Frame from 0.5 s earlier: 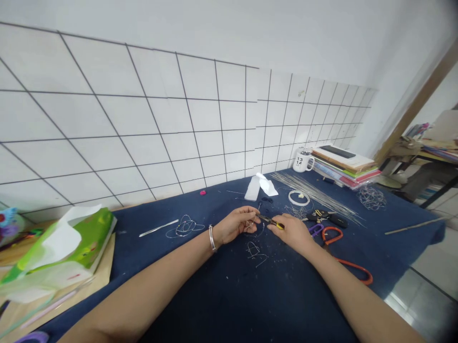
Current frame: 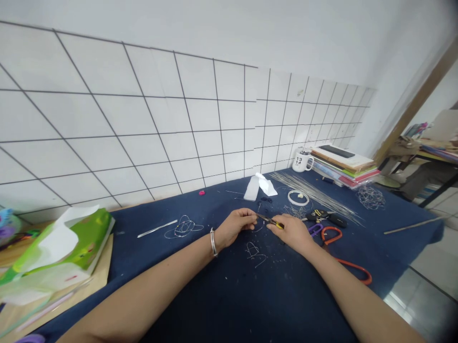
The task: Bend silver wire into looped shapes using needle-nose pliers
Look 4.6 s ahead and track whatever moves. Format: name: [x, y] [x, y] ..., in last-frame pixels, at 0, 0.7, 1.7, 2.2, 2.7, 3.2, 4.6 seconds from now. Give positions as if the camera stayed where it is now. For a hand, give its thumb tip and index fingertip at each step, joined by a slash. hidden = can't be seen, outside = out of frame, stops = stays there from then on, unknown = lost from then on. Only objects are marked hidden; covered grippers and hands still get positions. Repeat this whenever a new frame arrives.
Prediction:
yellow-handled needle-nose pliers: [275, 224] [275, 223] [283, 213] [275, 221] [274, 222] [273, 223] [268, 223]
silver wire loop: [256, 224] [255, 227] [252, 224] [253, 227] [253, 229] [250, 229] [248, 231]
left hand: [257, 218]/[257, 219] [254, 218]/[255, 220] [252, 216]/[254, 218] [253, 218]/[255, 220] [254, 218]/[256, 221] [253, 221]/[255, 223] [252, 219]/[252, 227]
right hand: [271, 226]/[276, 228] [272, 226]/[273, 221] [280, 215]/[282, 209] [274, 222]/[276, 219] [274, 222]/[274, 218] stops

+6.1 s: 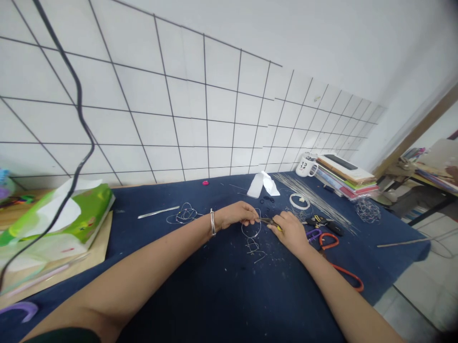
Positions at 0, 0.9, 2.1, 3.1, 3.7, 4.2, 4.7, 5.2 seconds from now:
silver wire loop: [251, 226] [255, 224] [264, 221] [260, 221] stops
right hand: [272, 225]/[276, 225] [276, 222]/[280, 221] [278, 220]/[281, 217] [278, 221]/[281, 220] stops

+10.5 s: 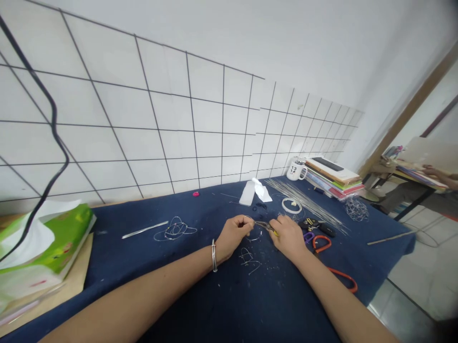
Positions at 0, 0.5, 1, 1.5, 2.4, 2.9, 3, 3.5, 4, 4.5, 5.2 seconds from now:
yellow-handled needle-nose pliers: [271, 230] [270, 229] [270, 230] [270, 230] [273, 226] [275, 221] [277, 221] [279, 219] [278, 222] [278, 222] [272, 227]
silver wire loop: [253, 232] [254, 231] [254, 231] [253, 231] [254, 231] [258, 234] [259, 234] [260, 237] [260, 238] [258, 240] [253, 236]
left hand: [253, 225]/[253, 228] [253, 225]/[254, 228] [253, 224]/[253, 227] [253, 225]/[253, 227] [253, 224]/[253, 226] [258, 230]/[260, 229] [259, 231]/[261, 229] [260, 233]/[262, 231] [261, 233]/[263, 231] [259, 231]/[261, 231] [255, 224]/[256, 226]
right hand: [271, 229]/[273, 229] [269, 232]/[273, 233] [269, 230]/[272, 230] [269, 231]/[271, 230] [266, 230]/[265, 224] [269, 225]/[268, 228] [271, 224]/[268, 227] [273, 224]/[273, 226] [271, 226]/[272, 228] [272, 226]/[271, 228] [266, 232]/[266, 225]

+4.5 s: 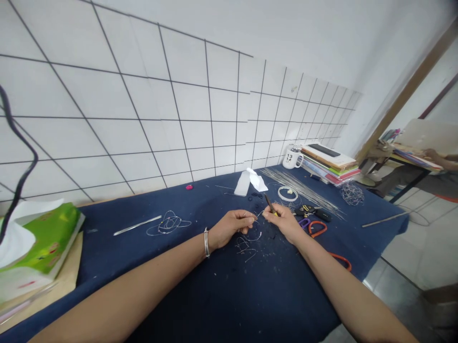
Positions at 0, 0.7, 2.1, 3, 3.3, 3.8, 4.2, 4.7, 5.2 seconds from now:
right hand: [266, 213]/[267, 216] [261, 220]/[261, 214] [260, 221]/[264, 214] [262, 220]/[262, 222] [261, 221]/[260, 222] [262, 218]/[262, 219] stops

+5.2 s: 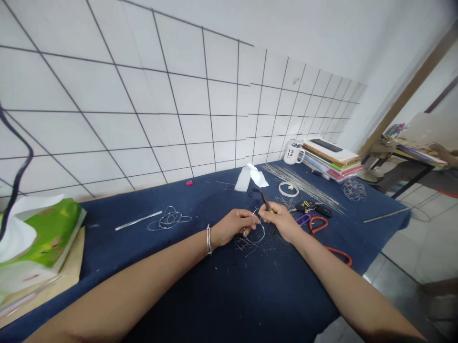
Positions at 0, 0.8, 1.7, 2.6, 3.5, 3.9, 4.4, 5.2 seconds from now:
silver wire loop: [255, 232] [250, 218] [248, 214] stops
left hand: [258, 220]/[260, 223] [249, 207]/[252, 211] [246, 203]/[249, 202] stops
right hand: [263, 212]/[262, 214] [261, 215]/[261, 217] [265, 213]/[269, 216] [266, 215]/[268, 214] [265, 217]/[269, 216] [264, 217]/[269, 218] stops

